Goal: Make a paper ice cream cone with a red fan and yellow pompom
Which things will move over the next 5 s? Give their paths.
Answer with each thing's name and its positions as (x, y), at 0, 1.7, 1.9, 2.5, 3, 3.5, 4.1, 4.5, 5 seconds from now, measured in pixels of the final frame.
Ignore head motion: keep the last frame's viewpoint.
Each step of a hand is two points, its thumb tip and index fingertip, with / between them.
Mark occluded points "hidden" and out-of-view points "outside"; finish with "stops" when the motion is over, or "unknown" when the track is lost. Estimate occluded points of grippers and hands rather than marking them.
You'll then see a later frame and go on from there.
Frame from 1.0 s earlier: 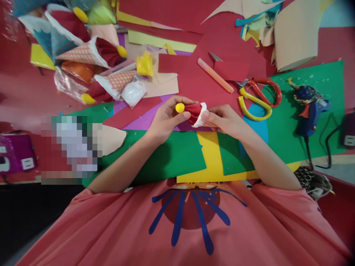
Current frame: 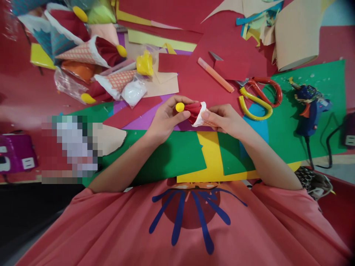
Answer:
left hand: (192, 113)/(189, 103) (193, 118)/(190, 108) (193, 119)/(190, 109) (194, 121)/(191, 112) (194, 121)/(191, 112) (194, 119)/(192, 112) (194, 119)/(190, 110) (189, 114)/(187, 110) (195, 122)/(193, 121)

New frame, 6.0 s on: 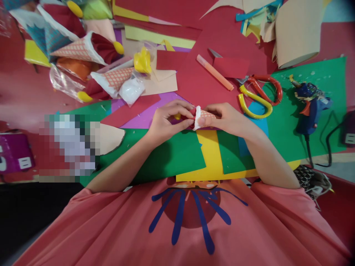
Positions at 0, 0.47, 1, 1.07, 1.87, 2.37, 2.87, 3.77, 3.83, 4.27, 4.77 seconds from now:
left hand: (194, 120)/(193, 120) (195, 121)/(192, 119) (193, 119)/(192, 118) (193, 119)/(191, 118) (193, 121)/(193, 121) (193, 123)/(194, 123) (194, 123)/(195, 123) (197, 121)/(191, 121) (196, 120)/(191, 121) (191, 114)/(184, 119) (190, 114)/(187, 110)
right hand: (193, 121)/(207, 123) (196, 121)/(205, 123) (197, 119)/(205, 123) (197, 119)/(205, 123) (200, 118)/(201, 118) (195, 118)/(212, 123) (197, 118)/(216, 121) (195, 117)/(212, 122) (195, 117)/(213, 122) (196, 117)/(207, 123) (194, 114)/(206, 123)

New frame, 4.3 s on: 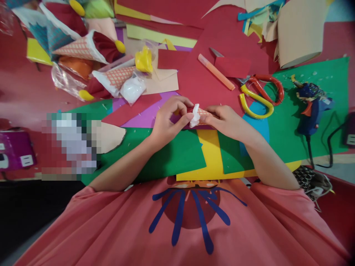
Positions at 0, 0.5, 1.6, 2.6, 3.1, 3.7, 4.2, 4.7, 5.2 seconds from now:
left hand: (192, 114)/(185, 118) (191, 114)/(188, 109) (196, 123)/(195, 121) (196, 120)/(194, 121) (195, 119)/(193, 122) (191, 114)/(187, 106) (196, 119)/(191, 119) stops
right hand: (197, 116)/(208, 123) (195, 113)/(207, 122) (195, 119)/(204, 125) (193, 119)/(211, 124) (195, 118)/(207, 124) (201, 118)/(200, 110) (198, 122)/(205, 115) (195, 124)/(204, 116) (195, 124)/(204, 116)

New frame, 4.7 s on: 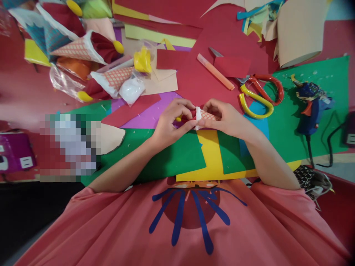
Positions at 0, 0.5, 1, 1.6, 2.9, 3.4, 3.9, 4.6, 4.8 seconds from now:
paper ice cream cone with red fan and yellow pompom: (199, 118) (199, 118) (198, 118) (197, 117) (195, 110) (196, 113) stops
left hand: (197, 121)/(190, 121) (196, 120)/(190, 121) (197, 120)/(189, 122) (196, 118)/(187, 120) (193, 115)/(189, 110) (195, 116)/(188, 116) (194, 116)/(188, 115) (190, 111)/(187, 113) (191, 115)/(188, 116)

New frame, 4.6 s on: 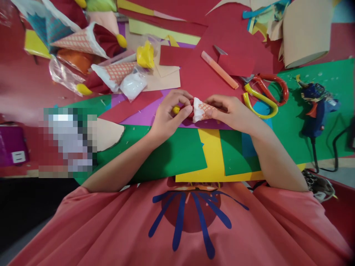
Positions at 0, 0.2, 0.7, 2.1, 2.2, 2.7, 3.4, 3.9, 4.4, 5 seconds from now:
paper ice cream cone with red fan and yellow pompom: (197, 110) (198, 111) (201, 112) (200, 112) (200, 111) (197, 108) (191, 108) (192, 115) (194, 111) (196, 109)
left hand: (193, 108)/(189, 110) (194, 112)/(191, 114) (197, 120)/(194, 119) (199, 119)/(194, 118) (199, 119)/(193, 117) (193, 110)/(190, 111) (181, 103)/(185, 87) (193, 114)/(192, 96) (196, 116)/(191, 89) (194, 115)/(196, 98)
right hand: (200, 113)/(202, 112) (201, 110)/(203, 111) (195, 120)/(208, 117) (197, 117)/(208, 117) (197, 116)/(208, 117) (203, 108)/(203, 113) (197, 113)/(196, 115) (197, 118)/(199, 117) (209, 105)/(208, 104) (204, 106)/(204, 97)

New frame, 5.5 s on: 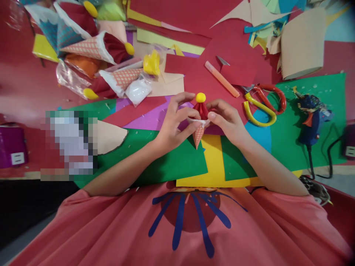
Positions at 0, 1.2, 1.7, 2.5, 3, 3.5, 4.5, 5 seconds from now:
paper ice cream cone with red fan and yellow pompom: (200, 121) (203, 117) (197, 110) (199, 111) (200, 111) (201, 110) (201, 113) (201, 115)
left hand: (200, 125)/(199, 120) (203, 131)/(200, 96) (204, 126)/(195, 100) (198, 123)/(195, 97) (200, 124)/(192, 95) (196, 117)/(192, 98) (200, 120)/(199, 108) (201, 122)/(199, 103)
right hand: (204, 114)/(205, 112) (210, 112)/(210, 106) (213, 120)/(204, 106) (211, 116)/(203, 103) (208, 116)/(204, 101) (204, 117)/(208, 94) (201, 118)/(201, 96) (208, 107)/(208, 97)

